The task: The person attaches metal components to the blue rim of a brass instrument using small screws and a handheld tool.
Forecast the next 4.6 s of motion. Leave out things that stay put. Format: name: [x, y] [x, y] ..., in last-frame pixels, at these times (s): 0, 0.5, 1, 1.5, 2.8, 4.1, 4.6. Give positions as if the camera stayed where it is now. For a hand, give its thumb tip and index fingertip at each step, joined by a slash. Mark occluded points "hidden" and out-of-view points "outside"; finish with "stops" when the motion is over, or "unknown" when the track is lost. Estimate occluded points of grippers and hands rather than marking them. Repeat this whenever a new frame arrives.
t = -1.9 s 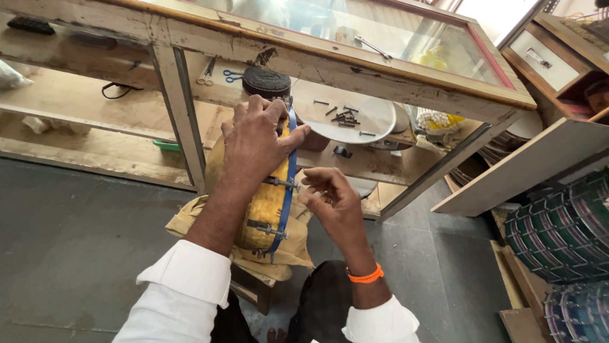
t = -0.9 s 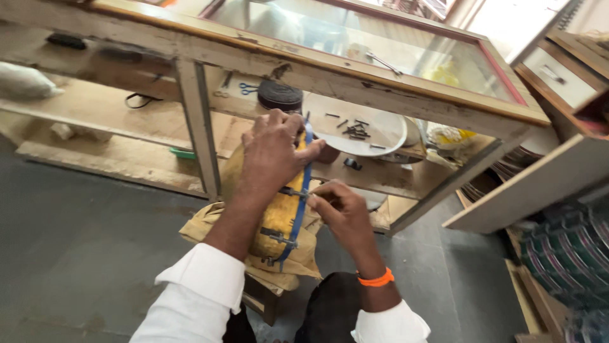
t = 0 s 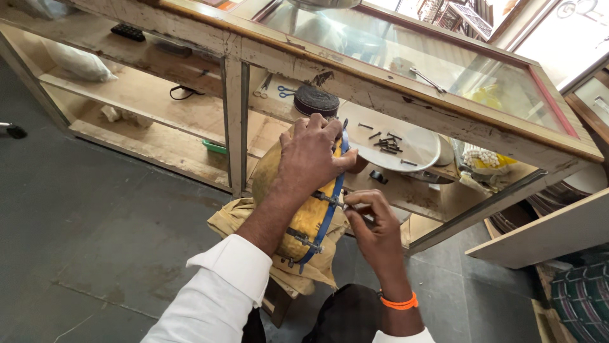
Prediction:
left hand: [355, 156]/[337, 128] [351, 156]/[335, 130] [346, 155]/[327, 136] stops

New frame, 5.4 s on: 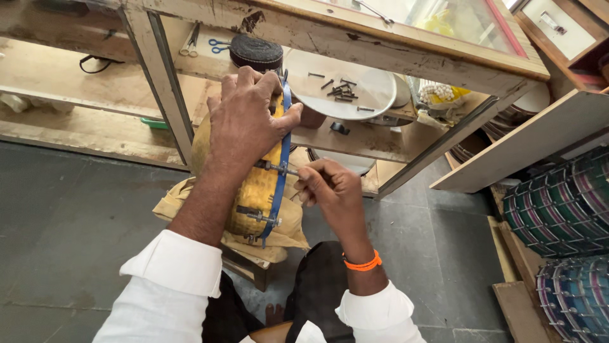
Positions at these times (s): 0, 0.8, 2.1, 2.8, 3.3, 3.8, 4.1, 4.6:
metal tension bolt: [287, 171] [289, 170] [371, 108] hidden hidden hidden hidden hidden
tan cloth: [242, 227] [242, 227] [242, 227] [242, 227] [242, 227] [287, 223] stops
right hand: [303, 171]/[299, 171] [304, 176]/[303, 167] [379, 127]/[383, 116] [321, 191]/[321, 198] [290, 219]/[309, 196] [305, 219]/[303, 217] [302, 208]/[307, 216] [296, 210]/[301, 219]

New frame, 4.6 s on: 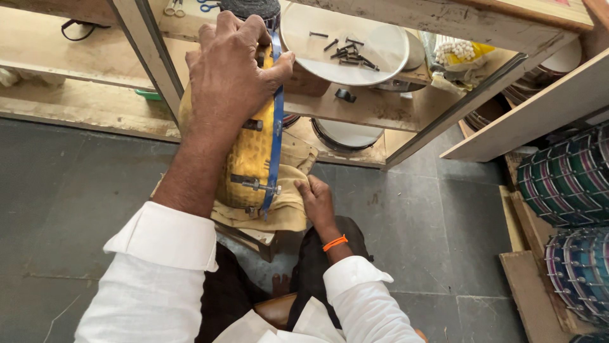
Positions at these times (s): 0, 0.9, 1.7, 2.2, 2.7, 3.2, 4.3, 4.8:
tan cloth: [283, 200] [279, 208] [223, 239] stops
right hand: [296, 182]/[301, 192] [298, 182]/[298, 198] [283, 187]/[284, 170] [281, 195]/[283, 188] [281, 199]/[288, 192] [282, 201]/[291, 189] [281, 195]/[286, 191] [278, 200]/[286, 193]

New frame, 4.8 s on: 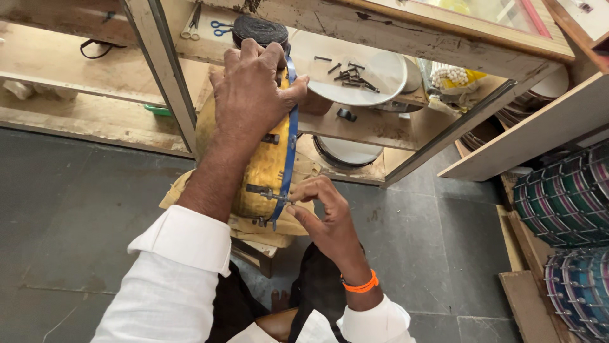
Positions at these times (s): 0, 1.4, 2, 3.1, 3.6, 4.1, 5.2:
right hand: [289, 206]/[296, 199] [293, 206]/[301, 190] [290, 201]/[293, 198] [291, 204]/[296, 195] [290, 198]/[291, 198] [288, 205]/[294, 197] [302, 197]/[299, 195]

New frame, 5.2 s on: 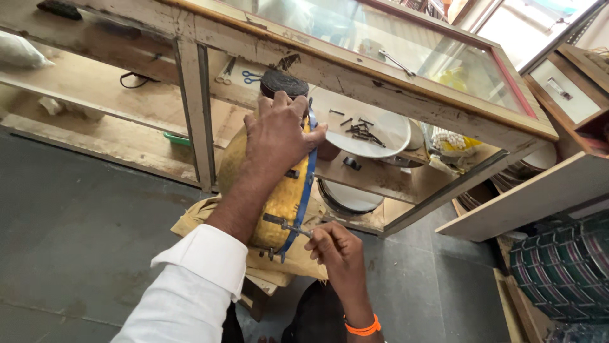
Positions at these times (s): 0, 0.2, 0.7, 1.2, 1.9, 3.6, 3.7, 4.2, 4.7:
metal tension bolt: [301, 232] [301, 231] [302, 232] [305, 232] [306, 226] [332, 209] [335, 205] [376, 145] hidden
left hand: [324, 130]/[303, 106] [324, 130]/[303, 107] [326, 132]/[305, 106] [326, 132]/[305, 108] [325, 129]/[304, 101] [318, 122]/[294, 104] [318, 122]/[294, 109] [315, 122]/[297, 112] [279, 123]/[263, 117]
right hand: [314, 233]/[312, 231] [309, 239]/[313, 231] [307, 240]/[313, 230] [311, 241]/[317, 228] [313, 230]/[316, 230] [338, 213]/[340, 210] [340, 209]/[344, 206] [379, 153]/[386, 147] [302, 225]/[298, 220]

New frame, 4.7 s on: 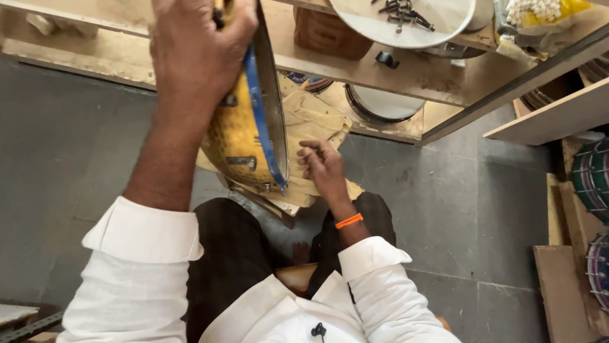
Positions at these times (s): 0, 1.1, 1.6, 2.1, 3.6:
brass drum shell with blue rim: [240, 100] [262, 108] [260, 106] [250, 110] [262, 108]
left hand: [244, 6]/outside [152, 92]/[170, 80] [155, 85]/[177, 78] [165, 121]/[177, 113] [150, 152]/[159, 168]
right hand: [307, 150]/[304, 143] [353, 121]/[349, 110] [321, 120]/[318, 112] [318, 148]/[316, 139] [421, 239]/[429, 220]

